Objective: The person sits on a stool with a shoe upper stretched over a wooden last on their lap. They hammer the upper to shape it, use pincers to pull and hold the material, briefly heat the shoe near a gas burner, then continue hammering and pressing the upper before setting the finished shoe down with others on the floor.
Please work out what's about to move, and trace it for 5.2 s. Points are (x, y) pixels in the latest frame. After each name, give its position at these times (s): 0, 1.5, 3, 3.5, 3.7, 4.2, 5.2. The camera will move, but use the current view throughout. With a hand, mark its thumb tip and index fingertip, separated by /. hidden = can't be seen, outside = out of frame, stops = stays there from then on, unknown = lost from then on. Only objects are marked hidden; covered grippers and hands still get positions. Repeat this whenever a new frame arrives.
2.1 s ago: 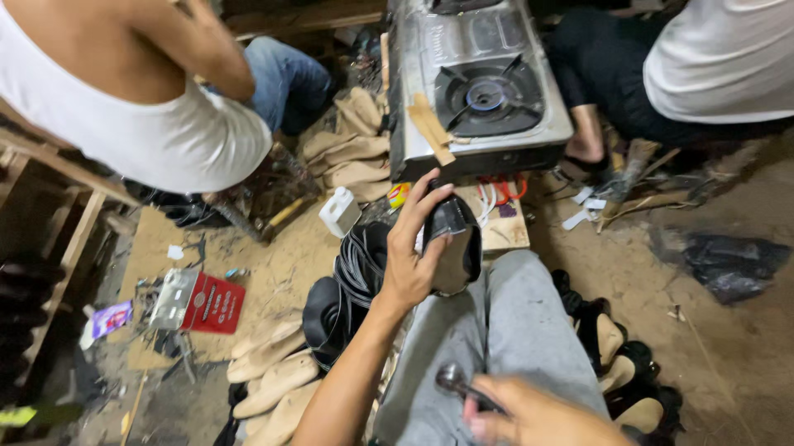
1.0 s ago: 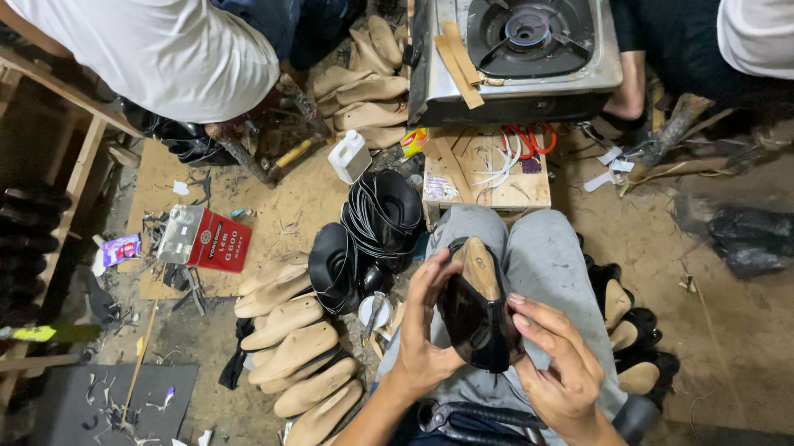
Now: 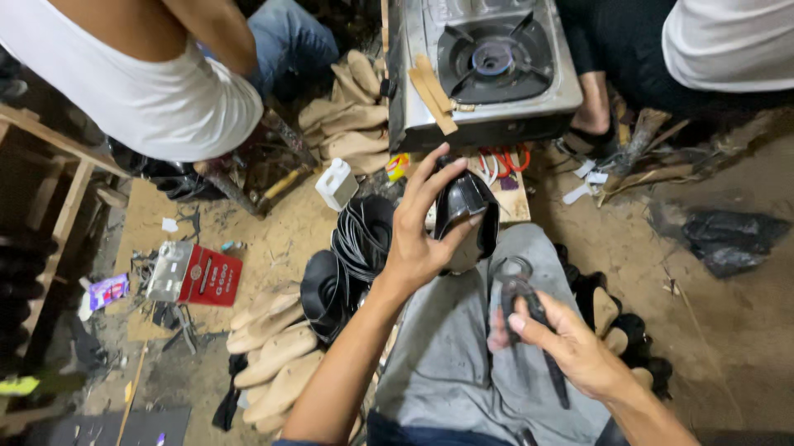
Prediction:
black shoe upper on wooden last: (465, 217) (484, 201) (434, 257) (437, 264) (425, 248) (453, 221) (496, 219)
metal pincers with black handles: (527, 322) hidden (435, 309) (435, 309) (435, 309) (435, 309) (454, 361)
left hand: (476, 220)/(462, 161) (479, 210)/(489, 156) (440, 283)/(420, 261) (444, 282)/(428, 254) (433, 275)/(424, 231) (412, 211)/(388, 188) (483, 224)/(491, 197)
right hand: (511, 328)/(515, 321) (508, 228)/(523, 185) (454, 283)/(456, 261) (455, 290)/(456, 263) (457, 278)/(465, 245) (509, 243)/(547, 211) (457, 386)/(465, 375)

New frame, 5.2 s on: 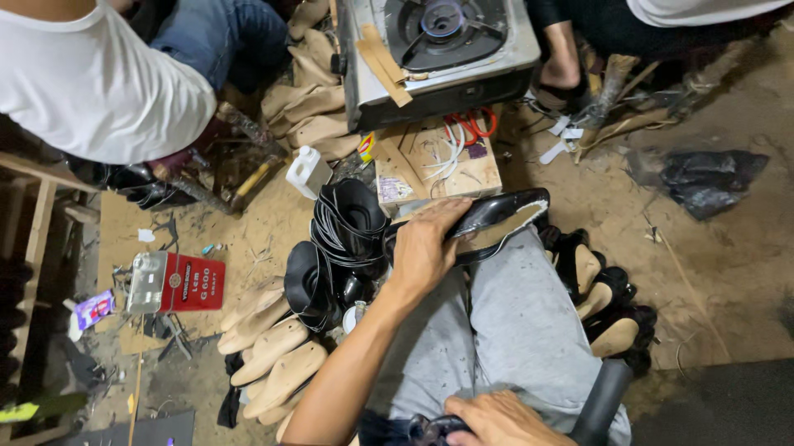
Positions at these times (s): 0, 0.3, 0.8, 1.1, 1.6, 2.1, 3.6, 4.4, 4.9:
black shoe upper on wooden last: (478, 225) (488, 225) (482, 222) (473, 216) (463, 229) (456, 223) (473, 226) (478, 221) (484, 221)
metal pincers with black handles: (440, 430) (528, 317) (528, 262) (508, 245) (463, 286) (453, 275) (530, 262) (526, 247) (524, 244)
left hand: (462, 233)/(467, 198) (462, 239)/(474, 203) (465, 235)/(471, 199) (438, 247)/(452, 204) (419, 266)/(434, 229) (417, 262)/(432, 223) (466, 250)/(463, 203) (464, 248)/(464, 198) (484, 232)/(474, 192)
right hand: (455, 439)/(464, 421) (510, 305)/(504, 309) (503, 260)/(504, 260) (493, 254)/(499, 256) (461, 303)/(466, 289) (452, 290)/(466, 282) (517, 281)/(512, 268) (532, 260)/(532, 255) (544, 268)/(537, 253)

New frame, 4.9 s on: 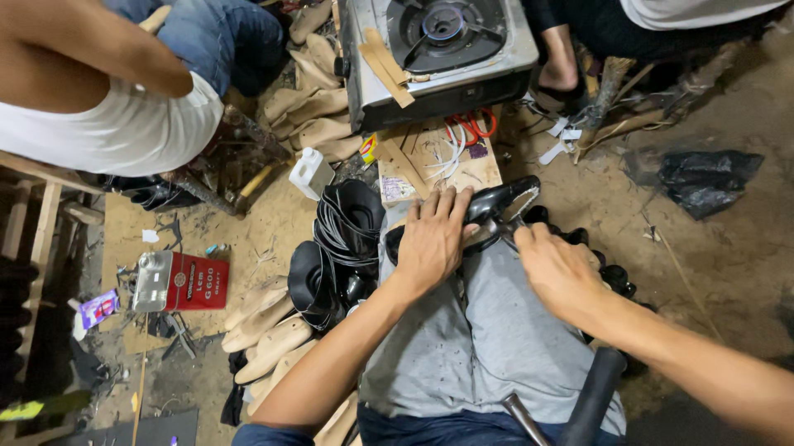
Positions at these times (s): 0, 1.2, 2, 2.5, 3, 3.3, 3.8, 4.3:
black shoe upper on wooden last: (479, 213) (493, 215) (472, 232) (459, 218) (460, 216) (458, 210) (444, 207) (442, 209)
metal pincers with black handles: (519, 238) (500, 297) (483, 365) stops
cobbler's hammer with black handle: (594, 401) (594, 401) (647, 362) (571, 216) (516, 210) (497, 218) (463, 224) (437, 233)
left hand: (479, 224)/(469, 185) (506, 213)/(493, 194) (471, 252)/(477, 201) (460, 234)/(467, 197) (462, 229)/(473, 197) (447, 226)/(429, 197) (408, 223)/(398, 202) (404, 226)/(395, 204)
right hand: (537, 260)/(531, 245) (506, 316)/(512, 297) (641, 389)/(628, 345) (536, 229)/(541, 233) (497, 241)/(504, 246) (481, 241)/(486, 230) (454, 248)/(462, 247) (432, 250)/(441, 240)

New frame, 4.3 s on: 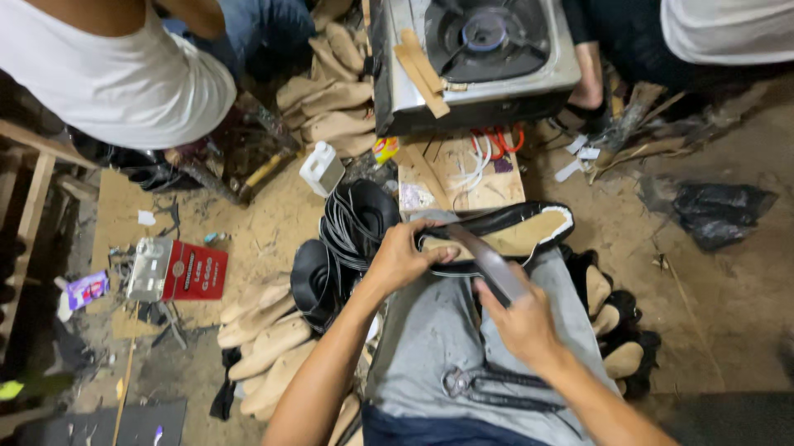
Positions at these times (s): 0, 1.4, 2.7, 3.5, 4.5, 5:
black shoe upper on wooden last: (494, 239) (489, 236) (522, 245) (494, 246) (485, 250) (487, 244)
metal pincers with black handles: (496, 388) (496, 388) (476, 392) (493, 302) (478, 287) (506, 262)
cobbler's hammer with black handle: (494, 269) (597, 247) outside stops
left hand: (452, 254)/(441, 227) (449, 250)/(441, 222) (505, 277)/(527, 215) (462, 275)/(473, 243) (481, 261)/(474, 234) (492, 255)/(488, 221)
right hand: (484, 285)/(493, 274) (566, 255)/(569, 258) (477, 412)/(471, 395) (497, 320)/(500, 295) (484, 310)/(496, 299) (521, 290)/(531, 284)

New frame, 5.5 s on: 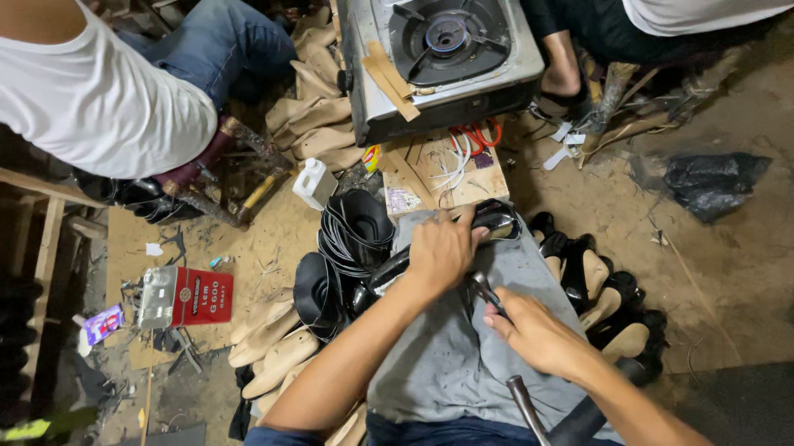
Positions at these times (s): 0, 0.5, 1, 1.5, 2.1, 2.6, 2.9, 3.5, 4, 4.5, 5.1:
black shoe upper on wooden last: (474, 229) (467, 252) (465, 255) (457, 256) (463, 260) (466, 258) (471, 257) (476, 253) (483, 243) (471, 258) (478, 263)
metal pincers with black handles: (490, 299) (476, 320) (459, 301) (449, 299) (455, 296) (463, 299) (460, 293) (465, 384) (496, 414) stops
cobbler's hammer with black handle: (583, 419) (583, 419) (583, 419) (583, 419) (583, 419) (583, 419) (583, 419) (583, 419) (583, 419) outside (475, 336)
left hand: (482, 233)/(463, 209) (434, 306)/(437, 257) (431, 301)/(433, 253) (425, 303)/(427, 252) (423, 295)/(425, 261) (432, 289)/(430, 254) (438, 284)/(436, 249) (449, 276)/(444, 242) (464, 259)/(457, 229) (445, 305)/(436, 250) (451, 306)/(448, 271)
right hand: (489, 319)/(500, 311) (467, 326)/(451, 319) (453, 325)/(464, 317) (462, 319)/(466, 317) (468, 329)/(473, 317) (468, 322)/(476, 312) (477, 317)/(480, 310) (474, 406)/(474, 387) (531, 396)/(526, 361) outside (489, 332)/(496, 319)

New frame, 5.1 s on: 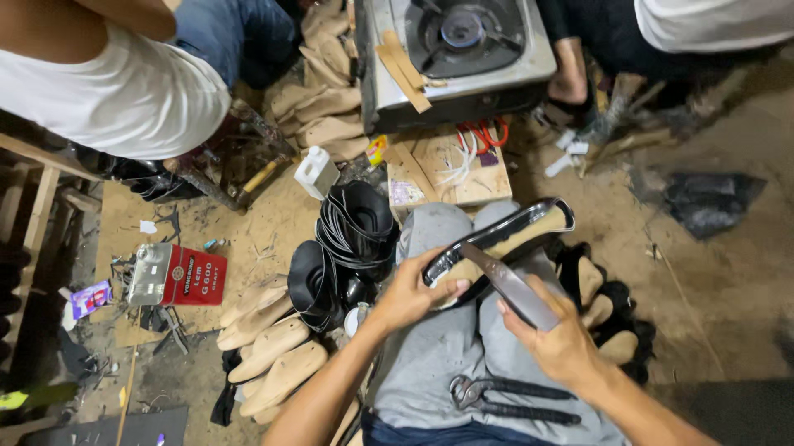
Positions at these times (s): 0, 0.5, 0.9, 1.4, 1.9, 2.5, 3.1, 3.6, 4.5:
black shoe upper on wooden last: (496, 244) (494, 247) (489, 247) (486, 252) (485, 254) (486, 260) (508, 275) (475, 272) (472, 266)
cobbler's hammer with black handle: (519, 291) (513, 330) (514, 293) (581, 281) (562, 295) (480, 343) (559, 420) stops
left hand: (467, 285)/(463, 251) (460, 291)/(453, 255) (458, 287)/(451, 255) (457, 288)/(453, 257) (455, 292)/(450, 258) (453, 301)/(449, 266) (435, 297)/(454, 252) (420, 266)/(404, 232) (423, 243)/(426, 209)
right hand: (505, 312)/(512, 300) (488, 324)/(504, 304) (505, 312)/(509, 305) (540, 289)/(548, 281) (527, 297)/(540, 283) (471, 334)/(479, 315) (598, 304)/(610, 286) (532, 297)/(526, 280) (496, 315)/(487, 278)

